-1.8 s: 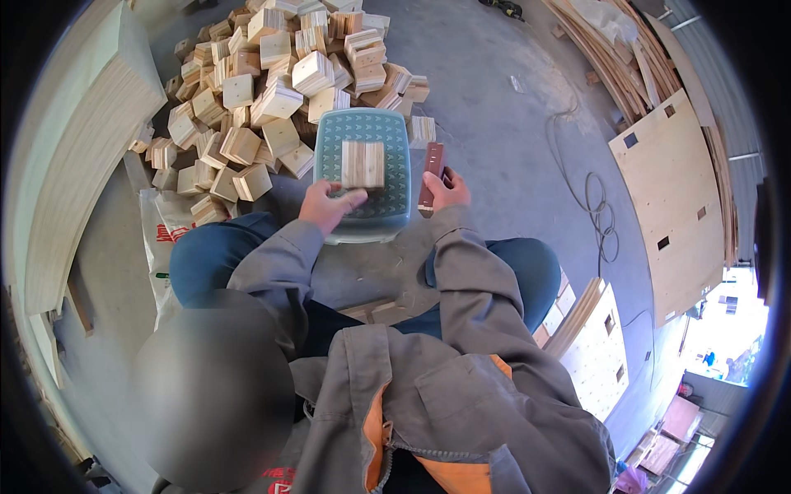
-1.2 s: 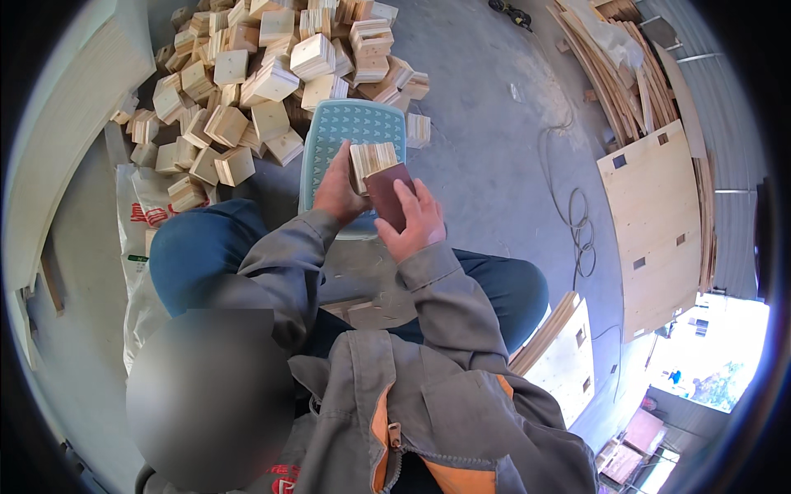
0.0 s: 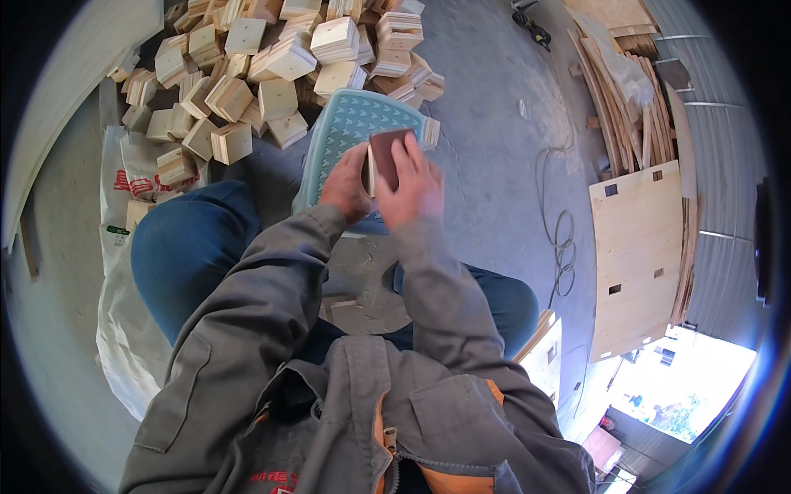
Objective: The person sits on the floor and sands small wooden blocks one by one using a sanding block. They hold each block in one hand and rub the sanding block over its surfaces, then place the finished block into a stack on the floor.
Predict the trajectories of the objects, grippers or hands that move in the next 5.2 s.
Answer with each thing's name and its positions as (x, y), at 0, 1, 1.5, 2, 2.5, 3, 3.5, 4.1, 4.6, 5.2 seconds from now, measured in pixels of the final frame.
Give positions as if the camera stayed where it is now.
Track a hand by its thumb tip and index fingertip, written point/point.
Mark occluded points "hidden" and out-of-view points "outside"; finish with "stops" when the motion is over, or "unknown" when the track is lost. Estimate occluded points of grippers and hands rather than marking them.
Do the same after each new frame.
layered plywood block: (372, 170) (385, 170) (393, 169) (392, 169) (394, 170) (393, 172) (395, 169) (386, 172) (394, 165) (394, 159)
reddish-brown sanding block: (393, 157) (418, 125) (414, 217) (420, 125) (428, 210) (422, 157) (442, 222) (401, 122) (394, 209) (392, 140)
right hand: (384, 180)/(396, 142) (405, 147)/(424, 113) (399, 242)/(419, 202) (408, 144)/(430, 113) (423, 218)/(437, 190) (425, 157)/(423, 143) (436, 231)/(450, 206) (395, 143)/(406, 111) (381, 240)/(389, 203) (377, 169)/(386, 133)

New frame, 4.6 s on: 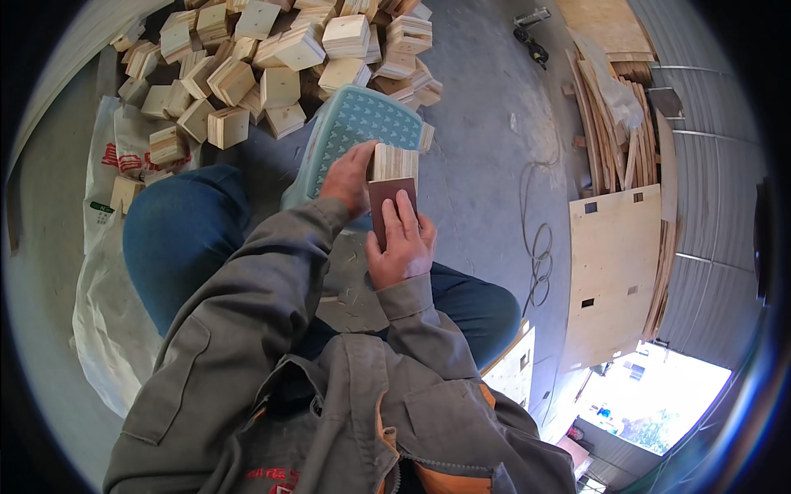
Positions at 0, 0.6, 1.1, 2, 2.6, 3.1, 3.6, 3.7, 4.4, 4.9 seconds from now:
layered plywood block: (394, 165) (394, 160) (394, 155) (395, 168) (390, 171) (390, 167) (380, 177) (382, 177) (383, 171) (393, 164)
reddish-brown sanding block: (392, 209) (396, 140) (393, 188) (398, 217) (428, 141) (409, 238) (422, 203) (414, 208) (394, 223) (406, 210)
left hand: (380, 181)/(378, 145) (380, 181)/(381, 146) (379, 181)/(377, 145) (387, 186)/(377, 145) (387, 199)/(379, 145) (383, 198)/(370, 135) (361, 231)/(344, 166) (366, 220)/(352, 157) (387, 190)/(373, 148) (369, 194)/(371, 168)
right hand: (376, 237)/(389, 202) (378, 168)/(391, 134) (378, 215)/(391, 180) (383, 244)/(398, 210) (413, 159)/(434, 134) (407, 242)/(418, 222) (422, 205)/(427, 194) (417, 207)/(424, 196) (397, 217)/(403, 207) (407, 210)/(417, 197)

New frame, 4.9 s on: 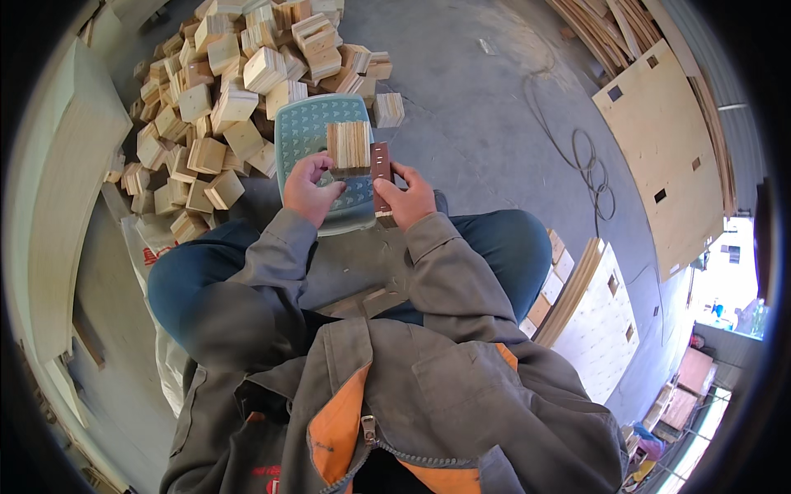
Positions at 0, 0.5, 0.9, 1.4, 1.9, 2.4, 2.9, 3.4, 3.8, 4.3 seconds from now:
layered plywood block: (350, 148) (348, 154) (351, 155) (344, 154) (342, 148) (340, 146) (346, 148) (358, 162) (359, 165) (354, 159)
reddish-brown sanding block: (382, 182) (393, 181) (402, 185) (399, 183) (389, 169) (369, 130) (388, 159) (404, 129) (427, 156) (368, 185)
left hand: (342, 185)/(330, 163) (341, 192)/(310, 146) (354, 184)/(326, 133) (355, 176)/(324, 141) (351, 169)/(323, 143) (353, 166)/(327, 141) (357, 174)/(327, 140) (360, 193)/(333, 147) stops
right hand: (378, 182)/(391, 165) (389, 182)/(404, 166) (395, 192)/(412, 172) (389, 198)/(408, 165) (378, 200)/(382, 165) (367, 162)/(356, 132) (386, 191)/(380, 157) (399, 159)/(401, 125) (417, 182)/(418, 152) (370, 216)/(361, 183)

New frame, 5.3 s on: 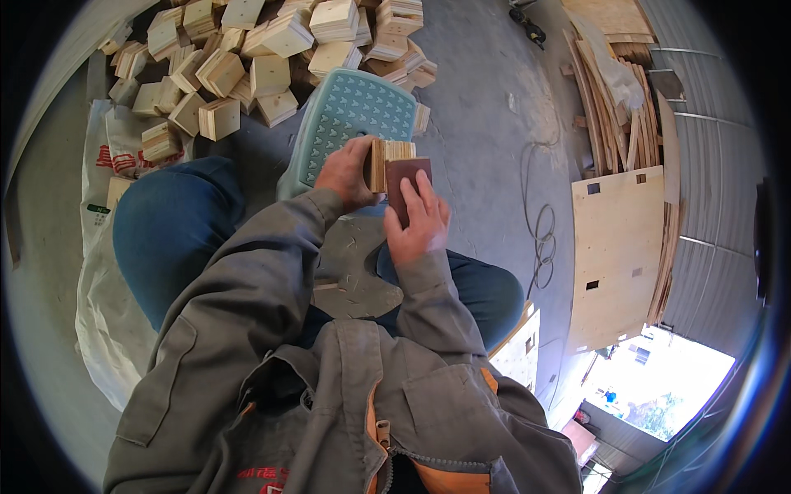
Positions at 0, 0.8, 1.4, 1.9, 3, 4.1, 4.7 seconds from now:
reddish-brown sanding block: (409, 189) (405, 198) (409, 180) (401, 160) (422, 178) (397, 199) (403, 174)
right hand: (390, 214)/(403, 182) (390, 225)/(400, 192) (402, 209)/(405, 176) (391, 189)/(398, 156) (410, 205)/(426, 170) (382, 226)/(393, 192) (385, 200)/(399, 166)

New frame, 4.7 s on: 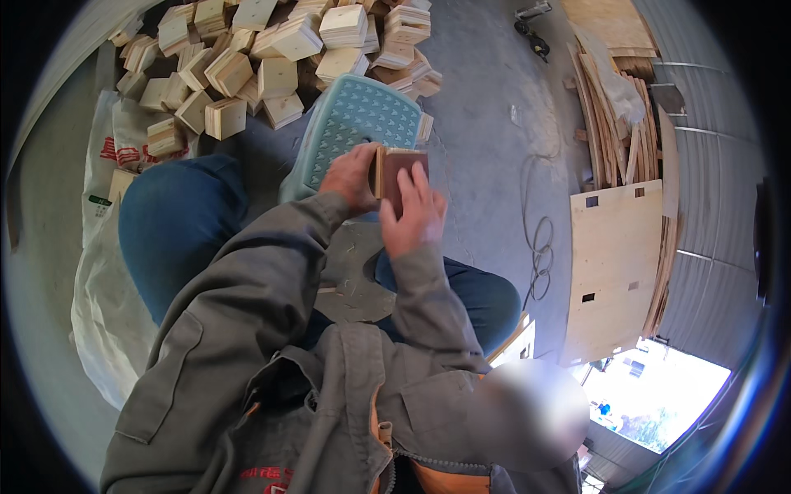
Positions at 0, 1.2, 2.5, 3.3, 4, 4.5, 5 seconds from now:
layered plywood block: (383, 168) (395, 171) (395, 172) (396, 169) (384, 157) (394, 169) (393, 149)
reddish-brown sanding block: (405, 182) (405, 224) (429, 137) (421, 205) (400, 180) (423, 237) (428, 237)
right hand: (387, 206)/(401, 173) (389, 250)/(402, 218) (415, 155)/(430, 128) (404, 227)/(418, 195) (387, 207)/(399, 173) (407, 257)/(431, 229) (414, 251)/(439, 227)

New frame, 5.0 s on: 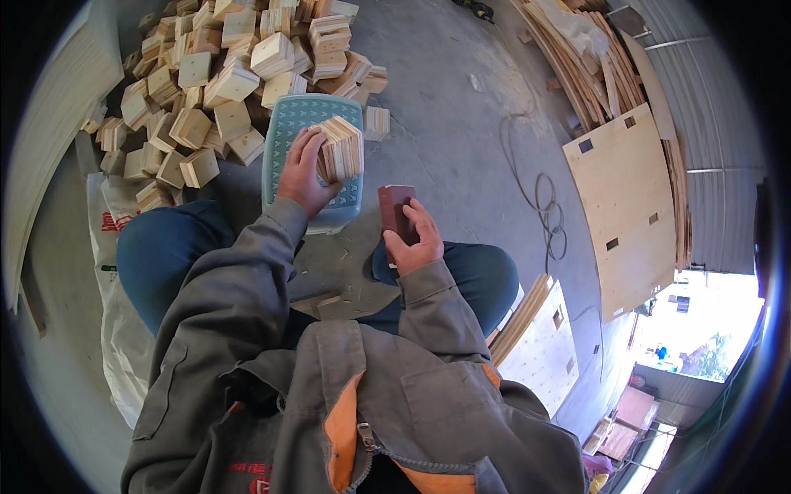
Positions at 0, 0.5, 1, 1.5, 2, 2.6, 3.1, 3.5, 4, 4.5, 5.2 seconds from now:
layered plywood block: (339, 148) (336, 166) (338, 166) (341, 167) (345, 168) (345, 165) (339, 167) (346, 163) (336, 169) (347, 163) (340, 168)
reddish-brown sanding block: (397, 220) (395, 210) (388, 206) (379, 189) (380, 160) (375, 191) (358, 128) (363, 205) (341, 117) (358, 210) (362, 134)
right hand: (388, 236)/(405, 207) (386, 225)/(405, 198) (376, 230)/(395, 198) (365, 211)/(379, 181) (366, 187)/(378, 155) (365, 216)/(371, 183) (351, 156)/(354, 125) (355, 234)/(356, 200) (336, 137)/(344, 108) (354, 238)/(352, 204) (354, 161)/(359, 130)

